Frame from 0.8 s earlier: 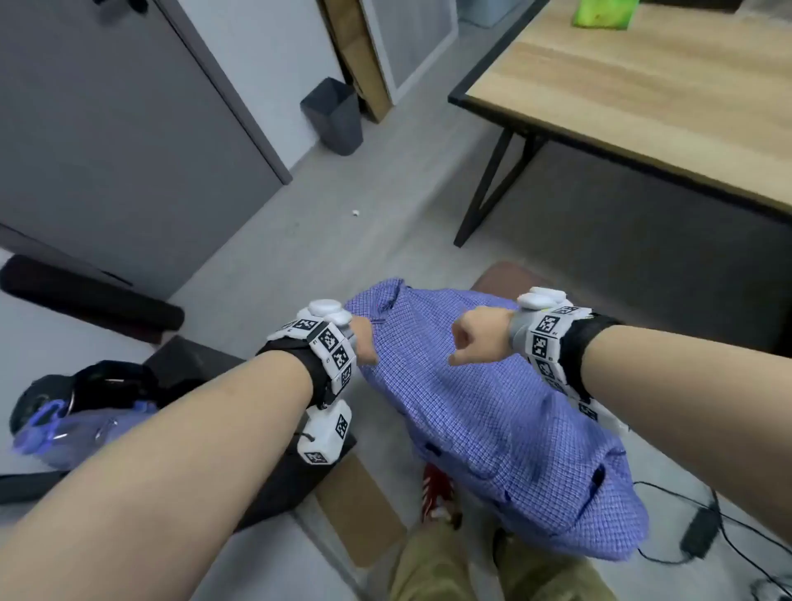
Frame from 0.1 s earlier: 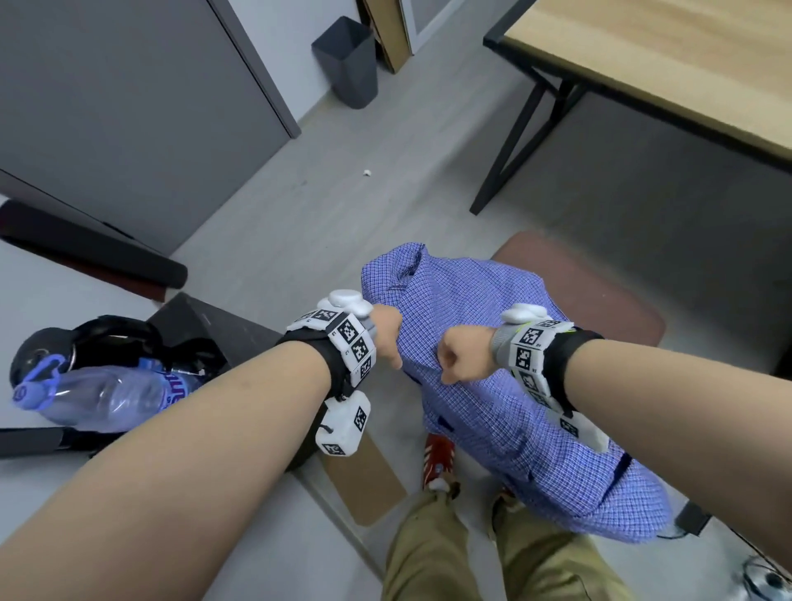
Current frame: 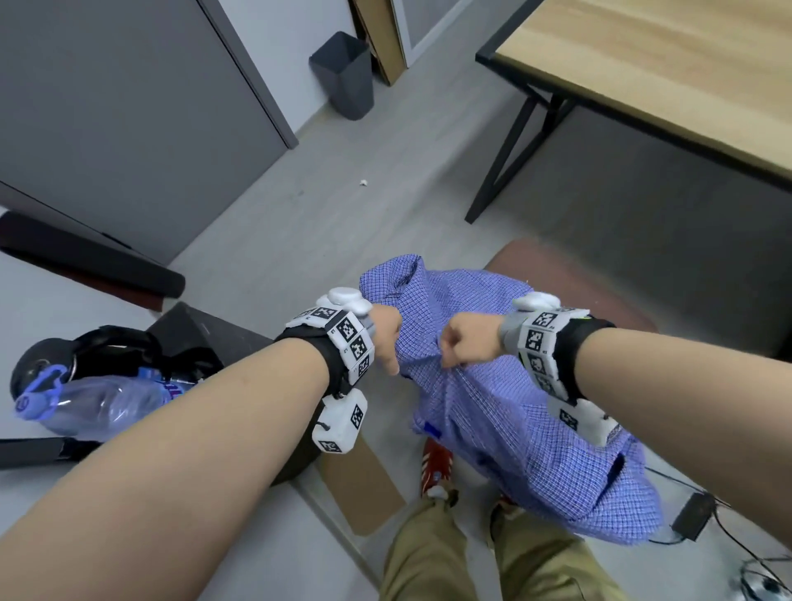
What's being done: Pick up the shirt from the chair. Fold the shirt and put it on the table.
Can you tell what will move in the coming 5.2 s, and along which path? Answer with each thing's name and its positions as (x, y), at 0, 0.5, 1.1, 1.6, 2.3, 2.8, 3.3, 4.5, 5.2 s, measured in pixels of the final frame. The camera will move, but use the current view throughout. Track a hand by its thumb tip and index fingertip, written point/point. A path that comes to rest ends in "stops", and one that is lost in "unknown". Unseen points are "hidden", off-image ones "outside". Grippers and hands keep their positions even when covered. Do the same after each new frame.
blue checked shirt: (507, 403) (551, 398) (559, 398) (624, 273) (740, 123) outside outside outside (783, 62)
left hand: (399, 372)/(383, 350) (469, 389)/(489, 342) (537, 253)/(526, 270) (694, 109)/(648, 80) outside outside outside outside outside
right hand: (446, 360)/(454, 366) (539, 250)/(546, 258) (579, 288)/(578, 286) (709, 167)/(696, 193) outside unknown

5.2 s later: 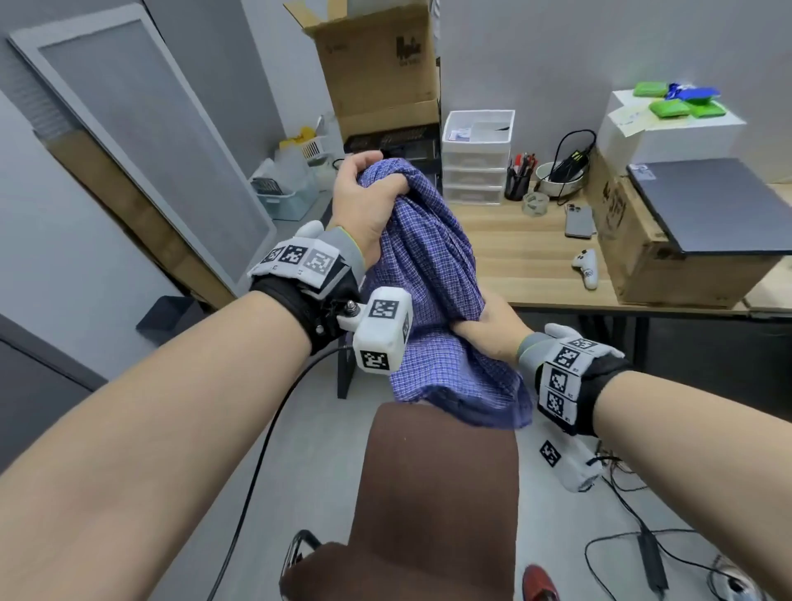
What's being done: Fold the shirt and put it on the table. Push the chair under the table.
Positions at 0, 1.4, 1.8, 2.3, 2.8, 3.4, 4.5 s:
blue checked shirt: (433, 297) (472, 259) (468, 253) (482, 257) stops
brown chair with chrome frame: (431, 514) (431, 514) (431, 514) (431, 514) (431, 514) (433, 503) (452, 388)
left hand: (407, 187)/(388, 162) (437, 282)/(426, 260) (427, 277)/(421, 263) (401, 319)/(395, 314) (355, 495)/(354, 455) outside/(381, 535) (410, 410)/(414, 331)
right hand: (453, 323)/(447, 304) (493, 280)/(466, 263) (477, 278)/(470, 253) (473, 314)/(472, 305) (438, 489)/(439, 471) outside (491, 415)/(491, 350)

